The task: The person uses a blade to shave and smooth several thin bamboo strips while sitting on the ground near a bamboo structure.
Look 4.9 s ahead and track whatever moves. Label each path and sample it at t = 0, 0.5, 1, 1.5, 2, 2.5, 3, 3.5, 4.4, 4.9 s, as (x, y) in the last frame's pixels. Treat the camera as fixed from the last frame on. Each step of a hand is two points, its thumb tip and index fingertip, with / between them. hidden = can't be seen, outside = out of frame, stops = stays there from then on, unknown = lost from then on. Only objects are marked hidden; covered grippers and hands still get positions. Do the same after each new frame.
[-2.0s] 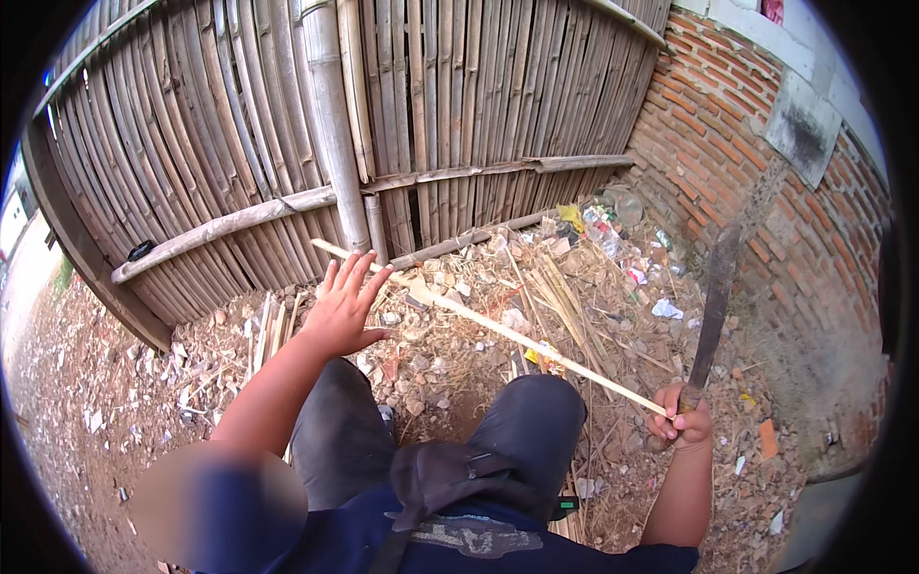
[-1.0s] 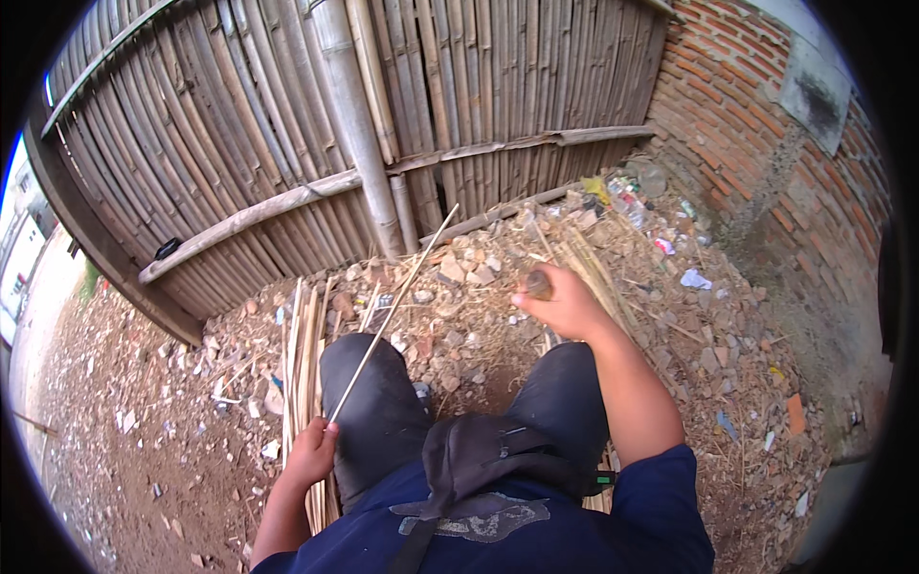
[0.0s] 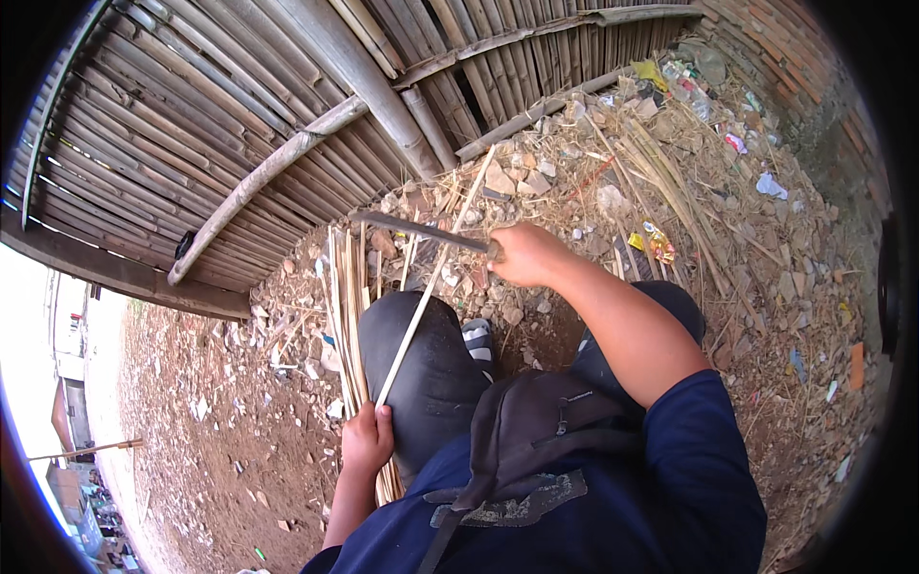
machete: (434, 234) (433, 230) (444, 242) (442, 250) (441, 249) (439, 244) (430, 273) (427, 265) (461, 226) (474, 239)
thin bamboo strip: (425, 298) (432, 302) (443, 314) (445, 308) (439, 310) (436, 300) (437, 309) (430, 297) (438, 303) (438, 315)
right hand: (500, 270)/(501, 259) (497, 271)/(501, 255) (514, 273)/(515, 251) (505, 276)/(514, 261) (507, 273)/(512, 257) (501, 274)/(511, 260) (508, 289)/(509, 277) (502, 286)/(502, 277) (517, 265)/(523, 253) (516, 275)/(526, 263)

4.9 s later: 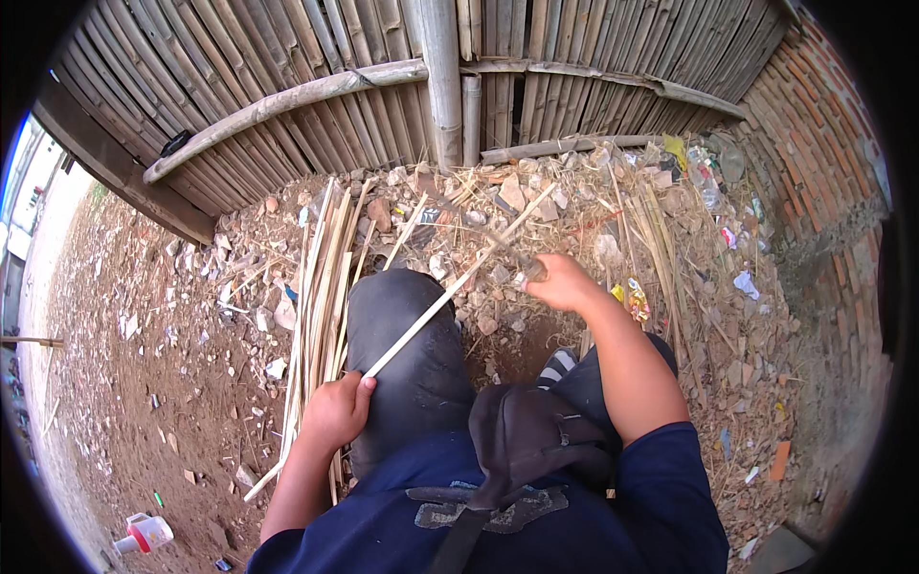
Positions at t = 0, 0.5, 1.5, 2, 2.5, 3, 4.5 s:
machete: (491, 241) (477, 239) (467, 230) (468, 229) (489, 214) (470, 242) (448, 265)
thin bamboo strip: (438, 304) (439, 296) (435, 285) (433, 283) (431, 295) (434, 283) (437, 289)
left hand: (370, 380)/(355, 395) (366, 377)/(351, 393) (361, 371)/(347, 387) (360, 370)/(346, 386) (357, 372)/(338, 386) (364, 369)/(352, 383) (371, 371)/(356, 384)
right hand: (523, 289)/(532, 281) (515, 293)/(523, 282) (514, 288)/(518, 278) (519, 283)/(519, 275) (520, 274)/(529, 255) (504, 291)/(512, 273) (508, 302)/(511, 290)

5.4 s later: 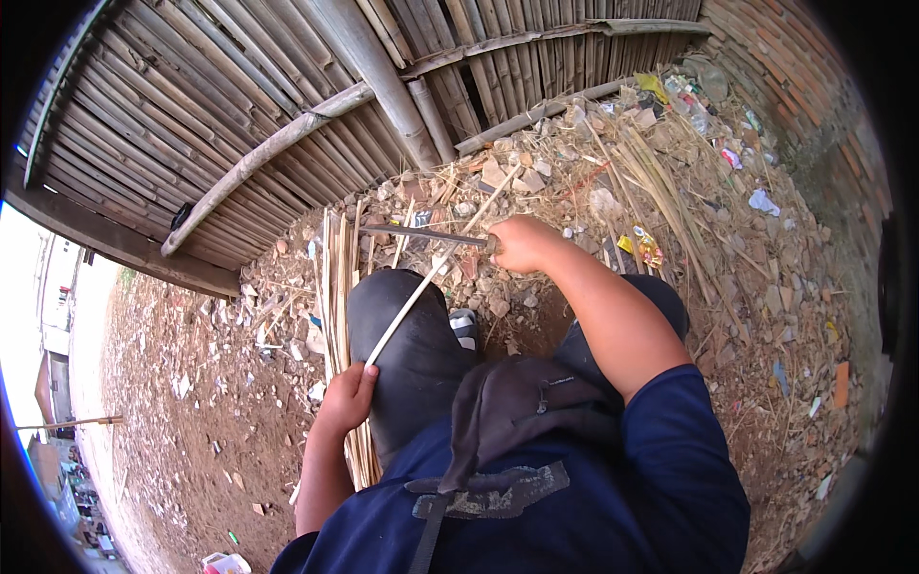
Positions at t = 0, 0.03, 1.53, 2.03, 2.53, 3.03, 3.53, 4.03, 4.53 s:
machete: (434, 234) (427, 236) (430, 220) (453, 204) (457, 191) (442, 215) (410, 276) (450, 192) (425, 235)
thin bamboo strip: (424, 284) (423, 284) (410, 273) (412, 272) (413, 267) (412, 267) (408, 267) (416, 263) (423, 279)
right hand: (494, 261)/(496, 249) (492, 263)/(493, 251) (494, 254)/(497, 246) (501, 245)/(509, 237) (500, 245)/(507, 235) (496, 258)/(503, 252) (481, 287)/(482, 272) (505, 240)/(512, 229) (487, 271)/(491, 257)

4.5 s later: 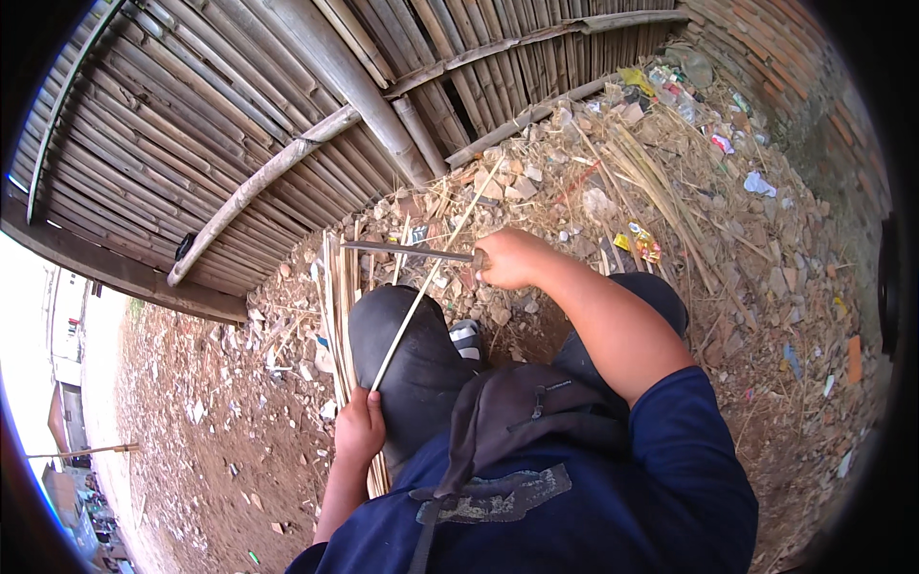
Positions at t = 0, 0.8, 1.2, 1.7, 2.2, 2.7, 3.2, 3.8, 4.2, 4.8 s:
machete: (418, 251) (417, 243) (415, 239) (414, 242) (408, 284) (419, 270) (473, 154) (481, 173) (478, 172) (635, 116)
thin bamboo strip: (421, 294) (415, 290) (412, 290) (412, 293) (416, 323) (420, 317) (330, 358) (343, 351) (343, 351) hidden
left hand: (374, 393)/(369, 404) (370, 386)/(368, 398) (375, 388)/(370, 400) (374, 393)/(367, 405) (376, 402)/(370, 414) (371, 406)/(365, 417) (327, 432)/(329, 442) (352, 426)/(342, 418) (382, 434)/(359, 426) (374, 437)/(358, 426)
right hand: (481, 282)/(485, 268) (483, 267)/(482, 259) (485, 266)/(485, 259) (487, 266)/(483, 258) (492, 286)/(483, 278) (494, 274)/(492, 269) (520, 208)/(532, 201) (526, 222)/(538, 203) (515, 224)/(528, 209) (636, 224)/(657, 226)

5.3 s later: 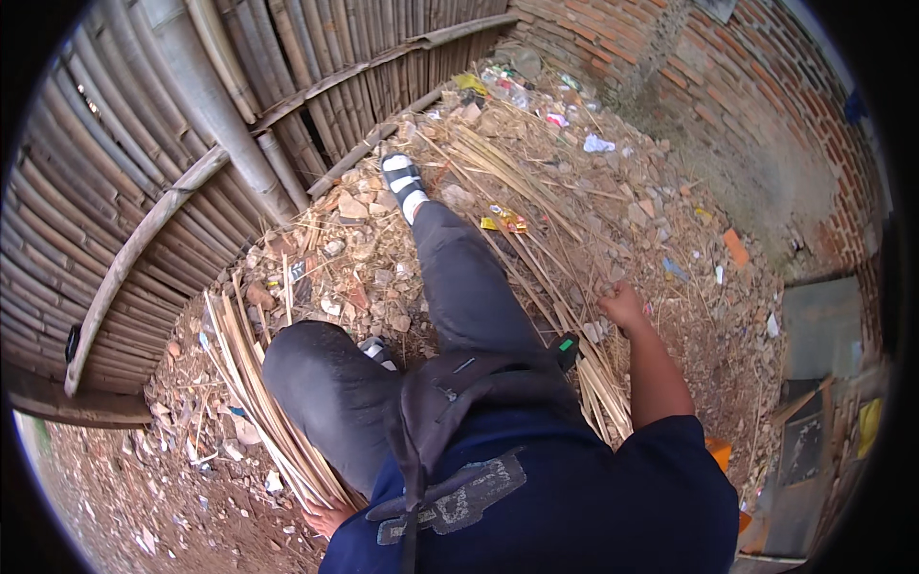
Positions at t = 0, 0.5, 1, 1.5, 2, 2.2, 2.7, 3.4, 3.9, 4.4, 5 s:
machete: (606, 261) (595, 284) (590, 292) (589, 290) (587, 286) (586, 291) (595, 280) (560, 246) (440, 185) (343, 244) (328, 236)
long bamboo strip: hidden hidden hidden (526, 261) (513, 264) (514, 270) (531, 252) (390, 346) (391, 291) (340, 293) (340, 275)
left hand: (323, 495)/(298, 499) (304, 485)/(277, 491) (305, 494)/(271, 489) (320, 505)/(297, 500) (331, 490)/(324, 483) (332, 486)/(328, 481) (294, 461)/(301, 464) (294, 389)/(244, 381) (323, 437)/(306, 445) (328, 431)/(330, 452) (320, 431)/(325, 453)
right hand: (597, 301)/(607, 290) (594, 324)/(603, 326) (570, 339)/(578, 329) (556, 332)/(563, 323) (549, 325)/(554, 318) (553, 327)/(556, 318) (583, 335)/(587, 320) (620, 280)/(612, 254) (534, 211)/(525, 182) (411, 241)/(407, 223) (402, 234)/(401, 222)

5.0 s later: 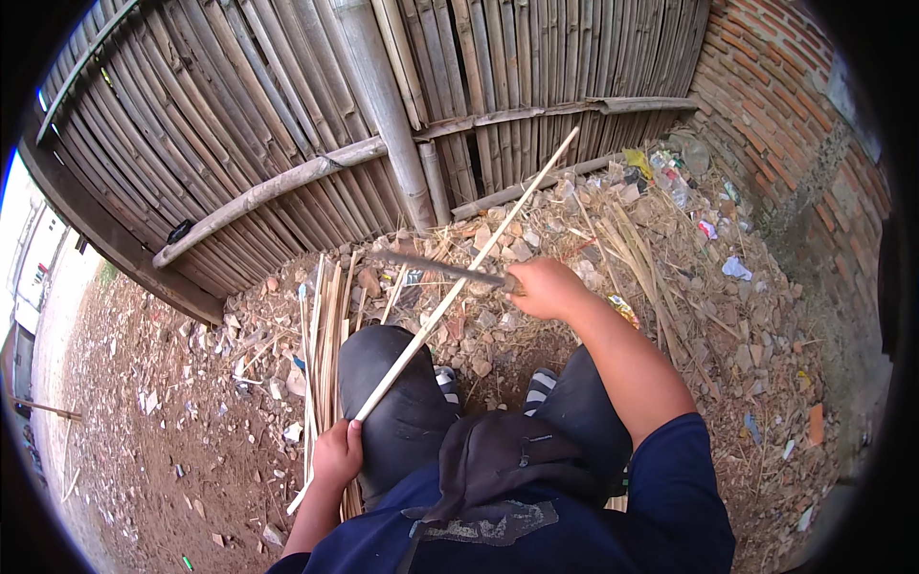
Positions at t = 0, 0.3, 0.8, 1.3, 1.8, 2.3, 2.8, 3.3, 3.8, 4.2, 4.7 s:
machete: (447, 268) (461, 280) (453, 272) (438, 273) (410, 311) (414, 321) (440, 317) (436, 312) (439, 303) (437, 307) (436, 295)
long bamboo strip: (444, 306) (439, 325) (431, 321) (425, 316) (419, 310) (424, 310) (430, 331) (434, 328) (430, 320) (433, 329) (440, 329)
left hand: (355, 422)/(348, 440) (357, 422)/(348, 440) (352, 417)/(343, 436) (351, 417)/(343, 436) (355, 417)/(348, 438) (356, 425)/(346, 442) (352, 444)/(338, 451) (346, 444)/(339, 460) (348, 443)/(341, 462) stops
right hand: (513, 296)/(516, 285) (513, 312)/(515, 302) (501, 308)/(504, 294) (498, 312)/(502, 299) (480, 331)/(482, 317) (492, 326)/(492, 313) (509, 327)/(509, 316) (507, 326)/(508, 312) (505, 326)/(507, 312) (508, 328)/(507, 312) (496, 328)/(498, 316)

